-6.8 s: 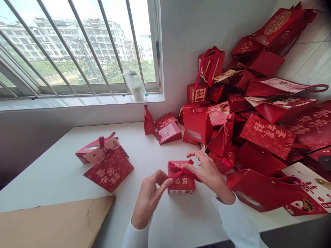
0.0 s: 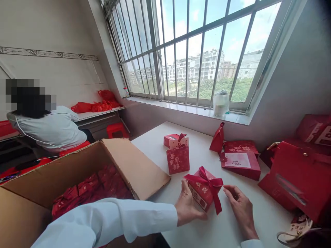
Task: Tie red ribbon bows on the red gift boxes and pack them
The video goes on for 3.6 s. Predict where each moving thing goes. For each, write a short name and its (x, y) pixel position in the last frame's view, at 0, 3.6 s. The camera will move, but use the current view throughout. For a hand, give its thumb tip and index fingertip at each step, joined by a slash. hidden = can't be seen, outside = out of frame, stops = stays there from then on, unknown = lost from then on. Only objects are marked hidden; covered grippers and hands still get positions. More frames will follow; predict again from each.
red gift box with gold characters and ribbon bow: (203, 189) (112, 203)
left hand: (212, 226)/(200, 182) (112, 184)/(119, 197)
right hand: (224, 188)/(223, 188) (221, 198)/(221, 196)

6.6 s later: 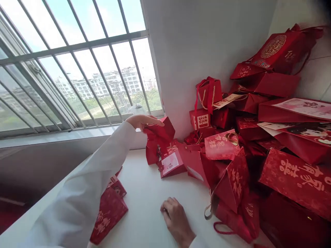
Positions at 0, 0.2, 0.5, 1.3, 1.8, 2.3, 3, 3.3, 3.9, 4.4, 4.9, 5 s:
plain red gift box with ribbon and rope handles: (160, 132) (144, 164) (161, 229) (167, 222) (166, 234) (165, 232) (162, 234) (169, 230) (158, 245) (157, 244) (156, 245) (156, 247)
left hand: (161, 116)/(160, 117) (153, 150)/(151, 151) (174, 179)/(168, 179) (157, 215)/(161, 200) (153, 210)/(163, 198) (132, 211)/(145, 197) (156, 211)/(159, 200) (168, 210)/(170, 214) (147, 228)/(141, 244) (147, 224)/(146, 236) (149, 233)/(149, 238) (148, 237)/(147, 237)
right hand: (167, 212)/(160, 214) (167, 213)/(161, 215) (186, 199)/(183, 198) (184, 219)/(182, 207) (184, 244)/(183, 217) (200, 218)/(202, 219) outside outside (170, 222)/(161, 220) (170, 229)/(169, 223) (173, 236)/(171, 222) (176, 238)/(173, 220)

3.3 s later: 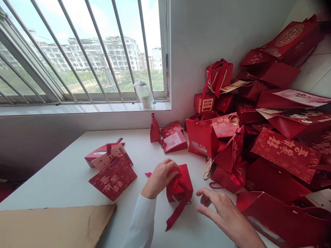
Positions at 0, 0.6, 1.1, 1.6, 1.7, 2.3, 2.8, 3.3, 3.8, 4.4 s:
plain red gift box with ribbon and rope handles: (179, 184) (172, 193) (172, 191) (171, 192) (170, 194) (171, 196) (173, 200) (173, 193) (175, 187) (175, 188)
left hand: (178, 171)/(179, 174) (162, 182)/(159, 192) (162, 179)/(162, 188) (166, 184)/(165, 188) (165, 187)/(163, 188) (165, 191)/(157, 206) (162, 197)/(153, 209) (162, 185)/(156, 198) (164, 179)/(161, 192) (162, 181)/(160, 194)
right hand: (199, 211)/(195, 200) (180, 179)/(172, 177) (182, 181)/(179, 179) (183, 187)/(179, 180) (185, 189)/(181, 178) (181, 184)/(184, 194) (186, 188)/(188, 198) (186, 180)/(188, 188) (192, 176)/(191, 174) (195, 178)/(192, 176)

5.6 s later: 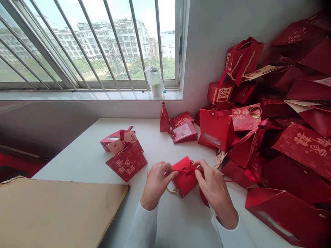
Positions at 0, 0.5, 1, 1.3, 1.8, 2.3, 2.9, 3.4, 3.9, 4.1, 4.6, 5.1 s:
left hand: (177, 171)/(172, 179) (178, 170)/(173, 181) (177, 171)/(171, 181) (176, 171)/(170, 182) (176, 183)/(172, 190) (180, 177)/(172, 190) (173, 180)/(173, 196) (172, 186)/(167, 195) (187, 188)/(184, 192) (193, 184)/(192, 186) (188, 173)/(191, 175) (182, 185)/(181, 192)

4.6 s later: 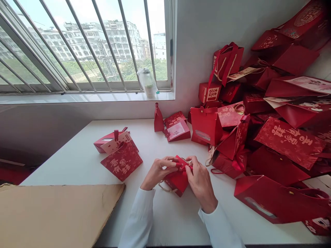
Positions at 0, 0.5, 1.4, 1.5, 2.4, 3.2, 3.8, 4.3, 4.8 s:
left hand: (181, 167)/(184, 170) (175, 178)/(174, 185) (183, 168)/(183, 175) (183, 168)/(185, 173) (183, 175)/(180, 176) (183, 173)/(181, 166) (179, 169)/(181, 173) stops
right hand: (190, 166)/(186, 162) (191, 166)/(185, 163) (189, 167)/(184, 163) (189, 166)/(184, 163) (200, 164)/(195, 161) (179, 160)/(171, 161) (194, 187)/(193, 181) (186, 168)/(184, 167) (186, 166)/(187, 161)

